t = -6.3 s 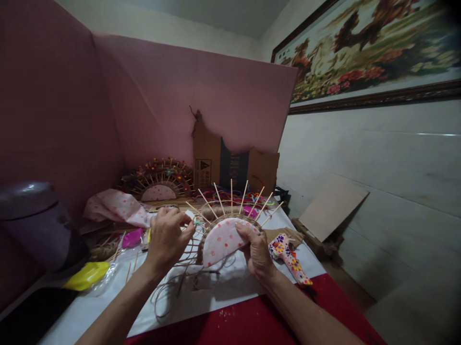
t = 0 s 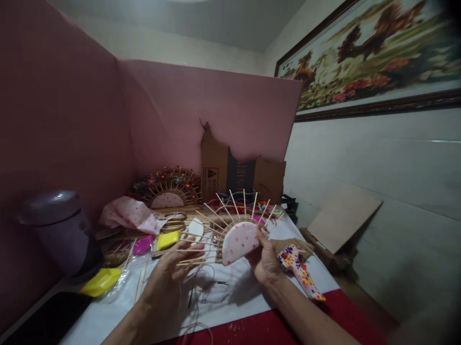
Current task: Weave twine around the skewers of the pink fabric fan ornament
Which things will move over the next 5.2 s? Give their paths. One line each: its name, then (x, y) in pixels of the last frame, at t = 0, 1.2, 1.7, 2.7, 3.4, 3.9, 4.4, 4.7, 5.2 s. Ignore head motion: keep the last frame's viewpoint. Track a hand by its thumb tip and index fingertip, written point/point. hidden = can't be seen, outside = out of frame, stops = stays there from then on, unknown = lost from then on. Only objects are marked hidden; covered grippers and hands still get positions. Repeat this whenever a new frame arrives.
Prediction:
pink fabric fan ornament with skewers: (238, 241) (216, 240) (231, 242) (245, 228) (242, 230) (241, 230) (240, 230) (231, 234) (223, 243)
strand of jute twine: (196, 283) (177, 278) (177, 281) (202, 276) (202, 275) (204, 275) (203, 273) (187, 273) (169, 272)
left hand: (189, 252)/(192, 241) (217, 248)/(216, 244) (234, 261)/(235, 262) (207, 237)/(205, 240) (201, 235)/(201, 241) (197, 233)/(197, 242) (199, 234)/(190, 230) (225, 250)/(226, 253) (214, 248)/(212, 236)
right hand: (257, 228)/(255, 231) (245, 233)/(242, 228) (252, 226)/(252, 228) (264, 220)/(265, 220) (261, 220)/(264, 222) (262, 219)/(262, 220) (261, 219)/(263, 220) (256, 225)/(254, 224) (256, 227)/(249, 223)

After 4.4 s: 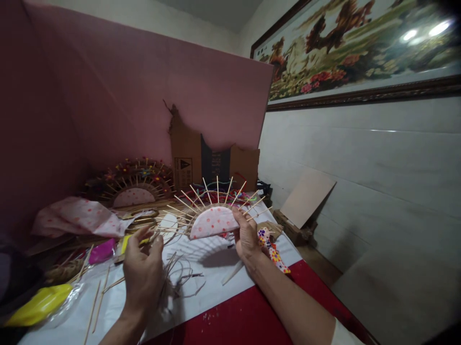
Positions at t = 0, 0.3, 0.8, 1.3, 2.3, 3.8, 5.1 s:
pink fabric fan ornament with skewers: (213, 222) (203, 228) (194, 239) (194, 240) (186, 238) (177, 234) (214, 227)
strand of jute twine: (173, 273) (152, 278) (127, 283) (126, 283) (114, 280) (98, 291) (146, 268)
left hand: (165, 233)/(155, 230) (197, 245)/(199, 248) (185, 245)/(183, 233) (185, 246)/(181, 233) (176, 245)/(172, 230) (169, 242)/(166, 234) (187, 247)/(185, 258)
right hand: (233, 209)/(235, 210) (227, 216)/(226, 215) (228, 218)/(221, 214) (228, 219)/(221, 210) (236, 211)/(223, 212) (237, 224)/(234, 216) (226, 221)/(228, 221)

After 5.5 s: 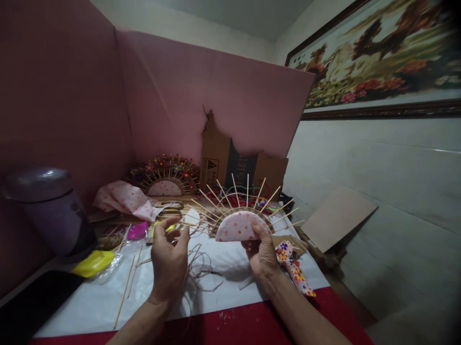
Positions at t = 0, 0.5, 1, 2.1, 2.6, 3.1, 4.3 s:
pink fabric fan ornament with skewers: (241, 227) (229, 239) (228, 240) (227, 246) (227, 244) (245, 225) (247, 222)
strand of jute twine: (196, 266) (198, 270) (199, 270) (199, 270) (198, 276) hidden (201, 265)
left hand: (191, 230)/(180, 218) (199, 232)/(201, 232) (195, 231)/(195, 235) (207, 235)/(212, 220) (193, 227)/(195, 212) unknown
right hand: (253, 224)/(255, 225) (240, 231)/(242, 233) (238, 232)/(240, 234) (232, 235)/(230, 238) (238, 232)/(238, 234) (259, 220)/(258, 218) (262, 217)/(261, 216)

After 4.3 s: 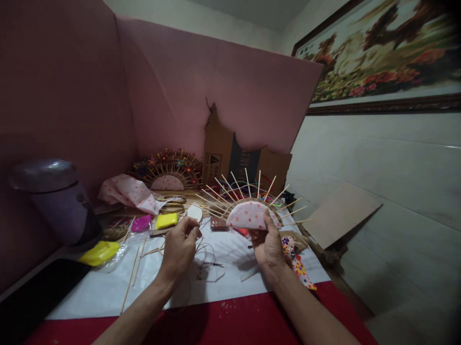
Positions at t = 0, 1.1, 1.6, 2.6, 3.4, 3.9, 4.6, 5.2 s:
pink fabric fan ornament with skewers: (249, 216) (241, 220) (255, 231) (263, 228) (261, 224) (264, 219) stops
left hand: (198, 227)/(200, 230) (200, 214)/(203, 221) (212, 225)/(215, 235) (213, 228)/(211, 233) (216, 227)/(211, 236) (203, 219)/(198, 230) (209, 229)/(207, 231) (215, 235)/(217, 239)
right hand: (265, 211)/(263, 211) (257, 215)/(256, 215) (237, 234)/(229, 242) (241, 226)/(235, 235) (243, 224)/(240, 229) (248, 220)/(245, 228) (241, 224)/(241, 236) (238, 224)/(234, 233)

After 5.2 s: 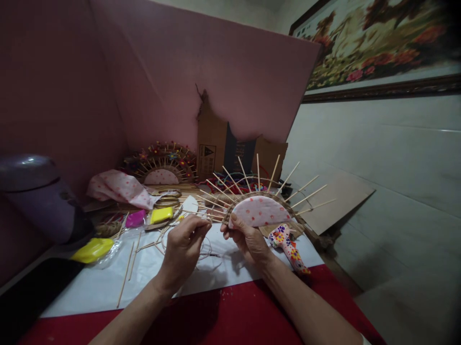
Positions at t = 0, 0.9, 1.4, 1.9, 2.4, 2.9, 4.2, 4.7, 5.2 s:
strand of jute twine: (204, 249) (203, 249) (202, 250) (192, 247) (200, 250) (203, 253) (206, 249) stops
left hand: (209, 227)/(211, 231) (206, 223)/(205, 227) (206, 223)/(206, 227) (192, 214)/(190, 213) (208, 223)/(206, 227) (217, 232)/(218, 229) (212, 226)/(213, 222) (212, 224)/(216, 227) (213, 226)/(217, 227)

